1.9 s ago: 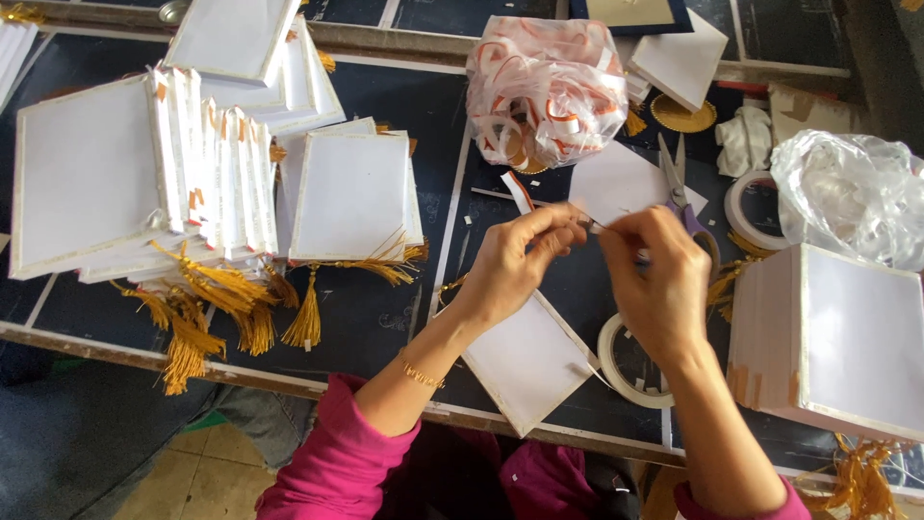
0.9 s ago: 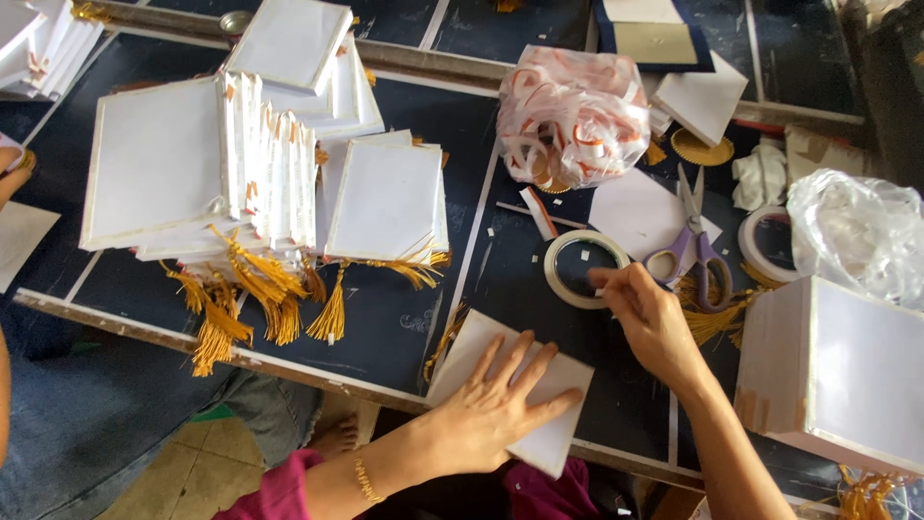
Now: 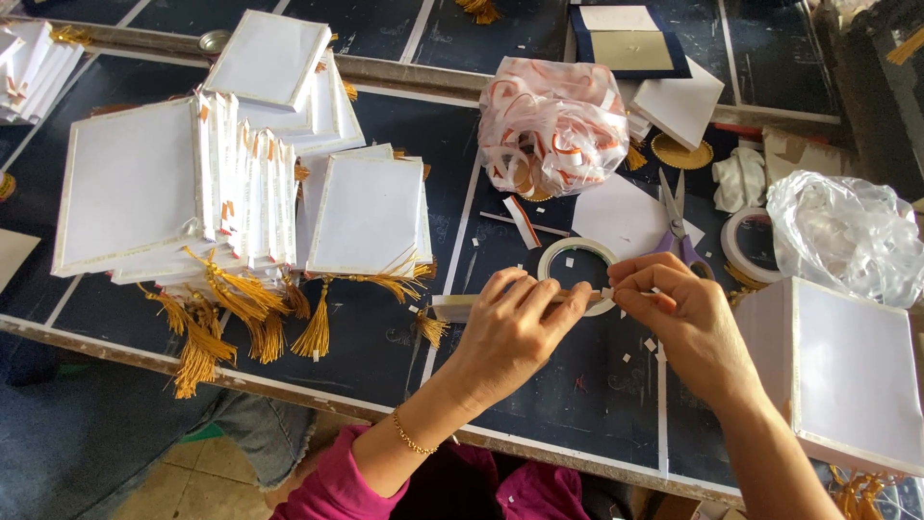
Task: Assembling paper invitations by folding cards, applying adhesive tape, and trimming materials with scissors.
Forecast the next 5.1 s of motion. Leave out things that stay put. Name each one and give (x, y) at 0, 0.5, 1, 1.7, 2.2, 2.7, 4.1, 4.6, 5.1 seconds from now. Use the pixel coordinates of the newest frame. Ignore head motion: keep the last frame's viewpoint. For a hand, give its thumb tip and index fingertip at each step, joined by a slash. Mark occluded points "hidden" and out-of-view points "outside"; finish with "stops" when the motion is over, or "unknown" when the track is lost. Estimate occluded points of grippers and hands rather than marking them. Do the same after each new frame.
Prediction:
white booklet with gold tassel: (513, 306) (510, 306) (512, 306) (514, 306) (572, 336) (559, 349) (581, 341) (583, 334) (580, 332)
left hand: (565, 291)/(583, 288) (571, 293)/(573, 290) (563, 305)/(579, 290) (567, 301)/(596, 295) (529, 282)/(541, 231) (521, 291)/(540, 261) (518, 278)/(517, 283) (507, 278)/(525, 270) (511, 278)/(525, 272)
right hand: (618, 295)/(614, 307) (608, 289)/(609, 304) (604, 285)/(598, 300) (601, 284)/(602, 303) (585, 374)/(602, 336) (577, 376)/(585, 370) (604, 383)/(602, 352) (605, 362)/(608, 342) (605, 373)/(604, 338)

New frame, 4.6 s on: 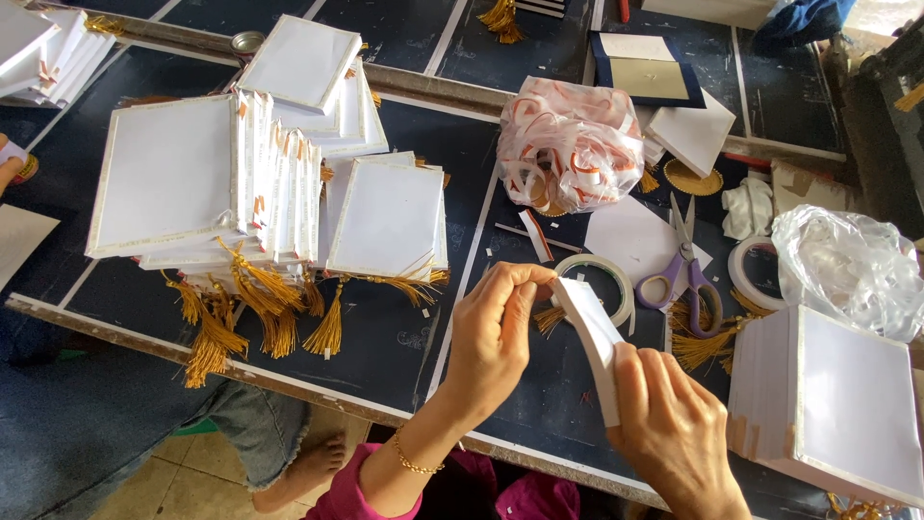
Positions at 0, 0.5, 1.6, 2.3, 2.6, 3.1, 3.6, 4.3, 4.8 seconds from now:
white booklet with gold tassel: (596, 347) (591, 346) (587, 345) (590, 347) (576, 364) (454, 244) (524, 327) (530, 341) (530, 341)
roll of white adhesive tape: (592, 293) (592, 293) (592, 293) (592, 293) (592, 293) (589, 291) (668, 325) (600, 275) (600, 275)
purple-handled scissors: (686, 261) (686, 261) (686, 261) (686, 261) (686, 261) (686, 261) (686, 261) (686, 241) (687, 253)
red and white ribbon strip: (536, 235) (536, 235) (536, 235) (536, 235) (536, 235) (536, 235) (536, 235) (546, 248) (559, 222)
left hand: (532, 286)/(549, 280) (534, 286)/(547, 282) (536, 296)/(537, 295) (523, 297)/(533, 264) (526, 360)/(526, 352) (469, 249)/(444, 239) (514, 350)/(510, 307) (533, 252)/(555, 235) (559, 226)/(570, 207)
right hand: (616, 376)/(621, 356) (614, 387)/(616, 352) (613, 379)/(611, 353) (627, 360)/(626, 360) (626, 317)/(611, 309) (586, 328)/(583, 287) (723, 330)/(706, 284) (688, 236)/(695, 218) (657, 296)/(698, 273)

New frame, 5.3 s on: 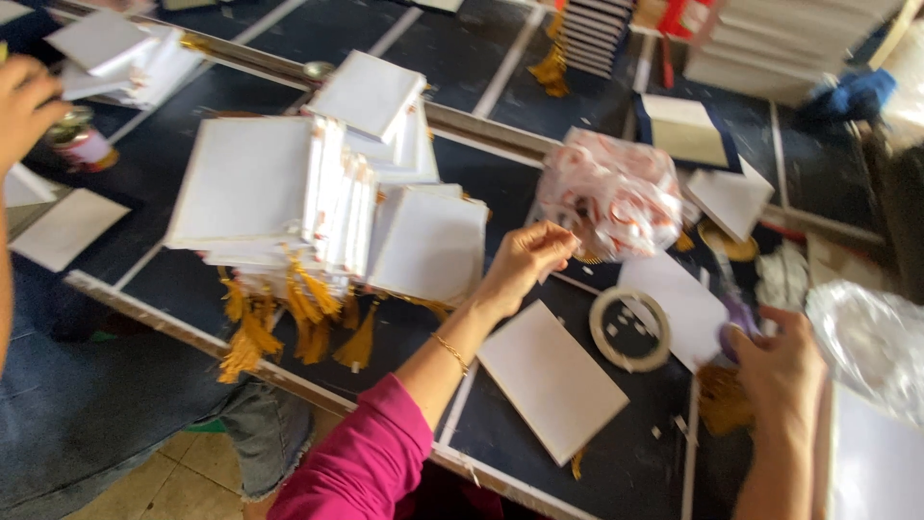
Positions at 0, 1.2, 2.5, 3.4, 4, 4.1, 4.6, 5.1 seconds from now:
purple-handled scissors: (736, 308) (688, 275) (610, 289) (638, 289) (620, 292) (615, 291) (602, 296) (602, 296)
red and white ribbon strip: (569, 246) (628, 291) (593, 252) (572, 257) (587, 250) (585, 245) (587, 254) (584, 255)
left hand: (575, 244)/(573, 247) (601, 270)/(600, 272) (589, 257)/(595, 257) (565, 250)/(550, 235) (575, 250)/(565, 248) (569, 247)/(560, 243) (584, 263)/(584, 261) (579, 261)/(594, 257)
right hand: (729, 334)/(764, 313) (648, 313)/(682, 277) (596, 342)/(605, 314) (622, 327)/(619, 300) (610, 331)/(609, 302) (603, 333)/(604, 304) (585, 345)/(602, 320) (584, 345)/(602, 315)

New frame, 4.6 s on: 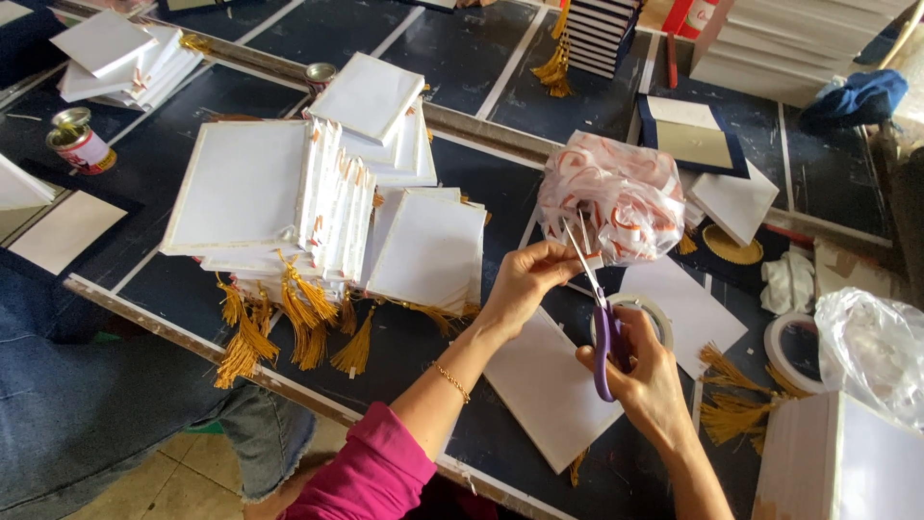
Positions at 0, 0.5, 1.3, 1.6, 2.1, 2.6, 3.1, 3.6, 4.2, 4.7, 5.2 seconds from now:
left hand: (582, 268)/(582, 266) (577, 267)/(592, 262) (579, 271)/(588, 270) (582, 274)/(588, 268) (582, 277)/(594, 269) (593, 272)/(596, 278) (589, 273)/(591, 277) (579, 269)/(585, 269) (577, 262)/(584, 248) (568, 251)/(573, 249) (569, 258)/(577, 256)
right hand: (582, 353)/(600, 327) (581, 353)/(600, 322) (581, 354)/(603, 319) (580, 350)/(613, 312) (582, 353)/(611, 313) (580, 356)/(614, 311) (584, 356)/(610, 314) (583, 356)/(612, 313) stops

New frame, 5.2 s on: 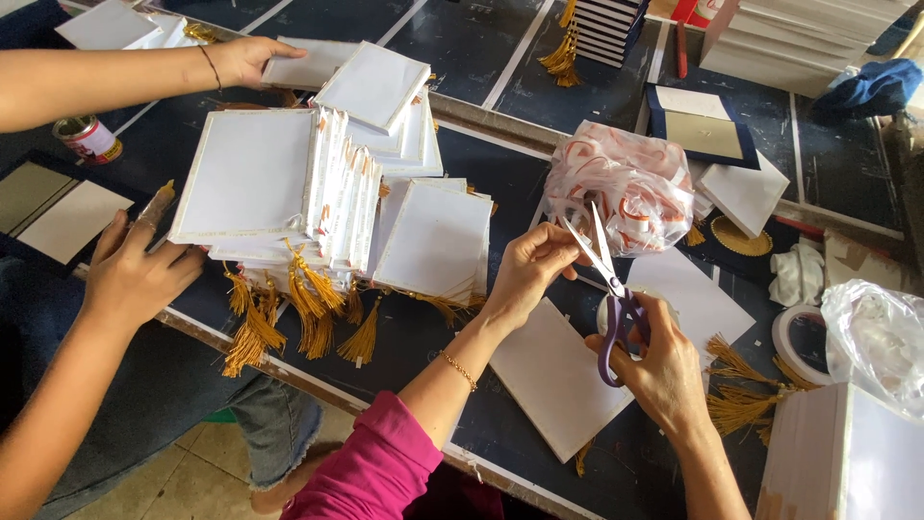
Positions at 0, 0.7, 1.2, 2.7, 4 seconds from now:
purple-handled scissors: (618, 293) (619, 295) (615, 295) (611, 300) (637, 292)
red and white ribbon strip: (579, 240) (573, 233) (576, 243) (581, 262) (580, 243)
left hand: (577, 249)/(585, 247) (566, 237)/(567, 237) (578, 250)/(582, 239) (602, 265)/(603, 267) (584, 248)/(583, 248)
right hand: (590, 342)/(626, 306) (591, 341)/(632, 300) (590, 346)/(619, 308) (589, 349)/(622, 307) (605, 334)/(651, 298)

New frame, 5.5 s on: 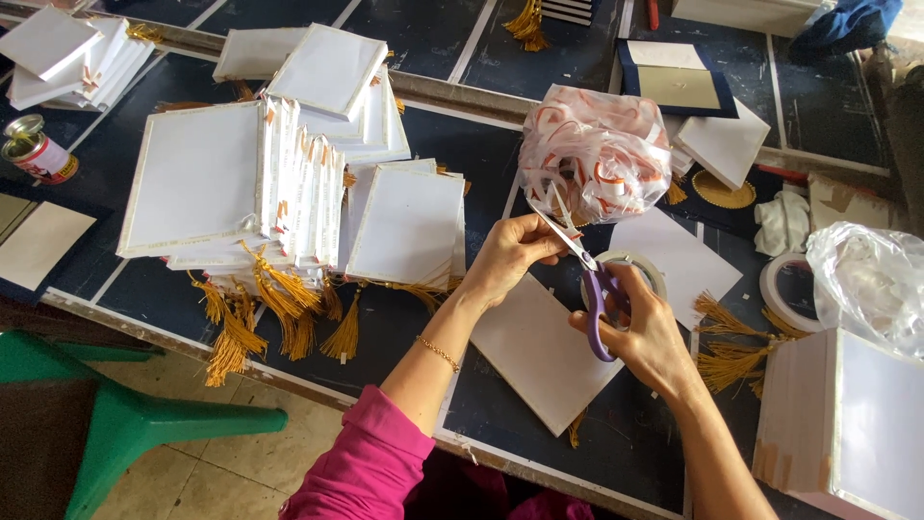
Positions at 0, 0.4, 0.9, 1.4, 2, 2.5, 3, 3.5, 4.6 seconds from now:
purple-handled scissors: (592, 269) (587, 268) (587, 270) (578, 276) (576, 280) stops
red and white ribbon strip: (569, 233) (565, 233) (566, 232) (553, 230) (553, 233) stops
left hand: (575, 239)/(574, 239) (569, 239)/(570, 242) (574, 237)/(574, 245) (555, 237)/(555, 245) (556, 241)/(556, 250) (560, 247)/(560, 254) (562, 251)/(560, 255) (550, 246)/(550, 249) (553, 251)/(553, 252)
right hand: (568, 321)/(596, 275) (570, 320)/(595, 277) (571, 322)/(591, 283) (563, 325)/(581, 296) (558, 328)/(582, 300) (561, 326)/(582, 299) (555, 329)/(581, 300) (553, 333)/(580, 305) (558, 326)/(582, 305)

